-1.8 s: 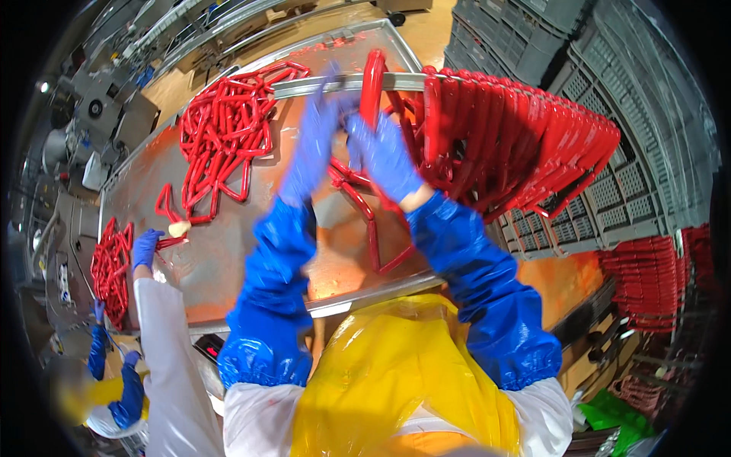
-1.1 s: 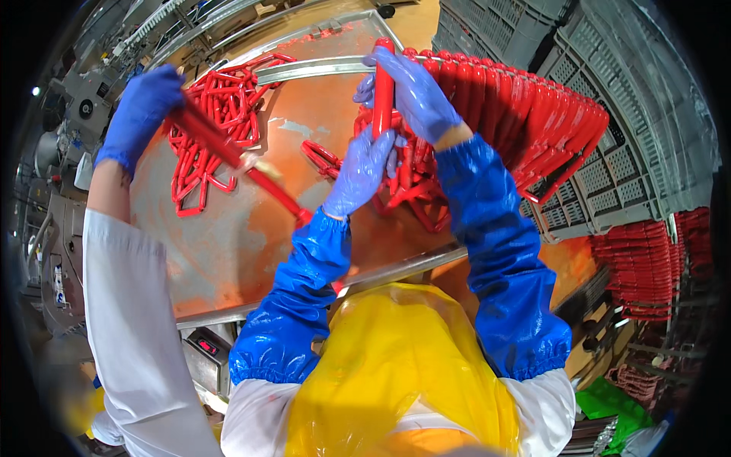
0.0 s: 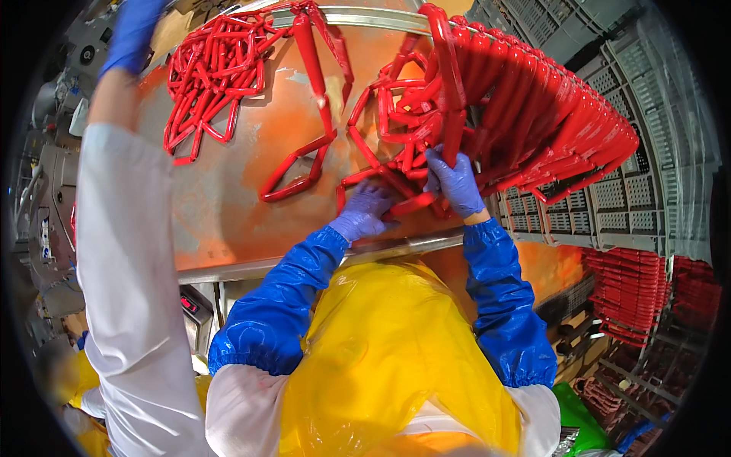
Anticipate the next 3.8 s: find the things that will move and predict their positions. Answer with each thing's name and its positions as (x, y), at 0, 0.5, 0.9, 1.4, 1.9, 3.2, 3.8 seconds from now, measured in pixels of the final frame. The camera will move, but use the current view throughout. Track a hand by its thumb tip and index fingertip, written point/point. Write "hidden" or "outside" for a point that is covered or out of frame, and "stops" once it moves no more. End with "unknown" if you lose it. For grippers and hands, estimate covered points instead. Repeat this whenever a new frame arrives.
metal rod loaded with red sausages: (508, 86) (508, 86) (508, 86) (508, 86) (508, 86) (508, 86) (525, 97)
long string of red sausage links: (428, 149) (421, 155) (409, 155) (390, 173) (377, 162) (423, 123) hidden
short string of red sausages with a tag: (322, 105) (322, 105) (322, 105) (322, 105) (322, 105) (375, 101) hidden
left hand: (402, 221)/(394, 203) (424, 164)/(426, 172) (391, 225)/(390, 192) (358, 241)/(353, 246) (371, 218)/(374, 199) (404, 24)/(384, 14) (316, 19)/(329, 18)
right hand: (425, 157)/(425, 164) (375, 205)/(373, 188) (383, 200)/(377, 200) (388, 203)/(397, 188) (360, 133)/(359, 153) (402, 65)/(409, 55) (608, 155)/(606, 148)

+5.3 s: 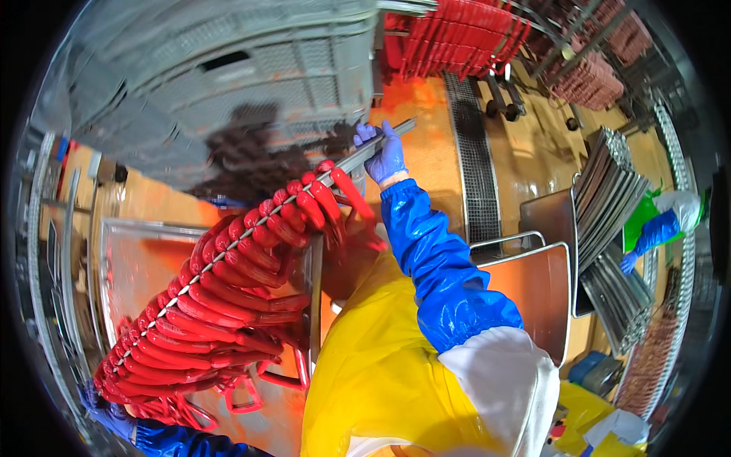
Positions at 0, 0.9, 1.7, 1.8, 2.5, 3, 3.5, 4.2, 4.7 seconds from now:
metal rod loaded with red sausages: (223, 291) (436, 108) outside outside outside outside outside outside outside
wheeled steel sausage rack: (463, 40) (463, 40) (463, 40) (463, 40) (463, 40) (463, 40) outside outside outside
left hand: (102, 391)/(82, 378) (373, 108)/(354, 111) outside outside outside outside outside outside outside
right hand: (389, 116)/(383, 124) (482, 49)/(483, 51) unknown

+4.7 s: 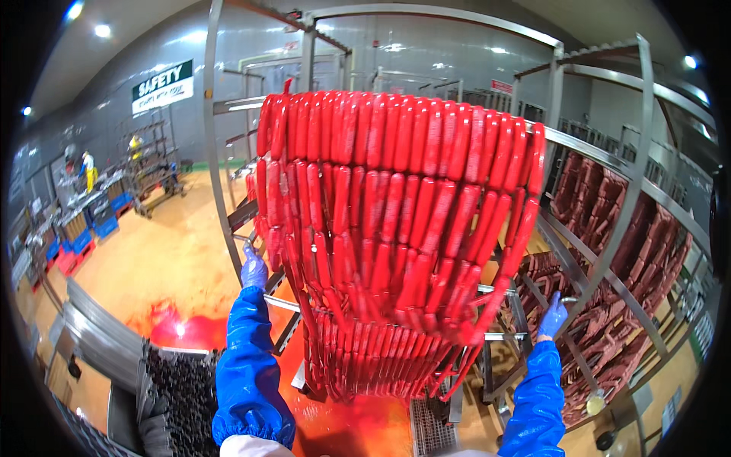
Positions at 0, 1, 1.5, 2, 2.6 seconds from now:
metal rod loaded with red sausages: (394, 194) (416, 171) (416, 165) (415, 167) (405, 164)
wheeled steel sausage rack: (405, 257) (411, 235) (410, 228) (416, 228) (389, 229)
left hand: (257, 253)/(251, 249) (312, 208)/(309, 198) (320, 198)/(320, 187) (348, 196)/(346, 199) (331, 197)/(326, 194)
right hand: (558, 293)/(548, 306) (526, 221)/(527, 228) (505, 221)/(507, 223) (513, 231)/(516, 227) (479, 226)/(487, 219)

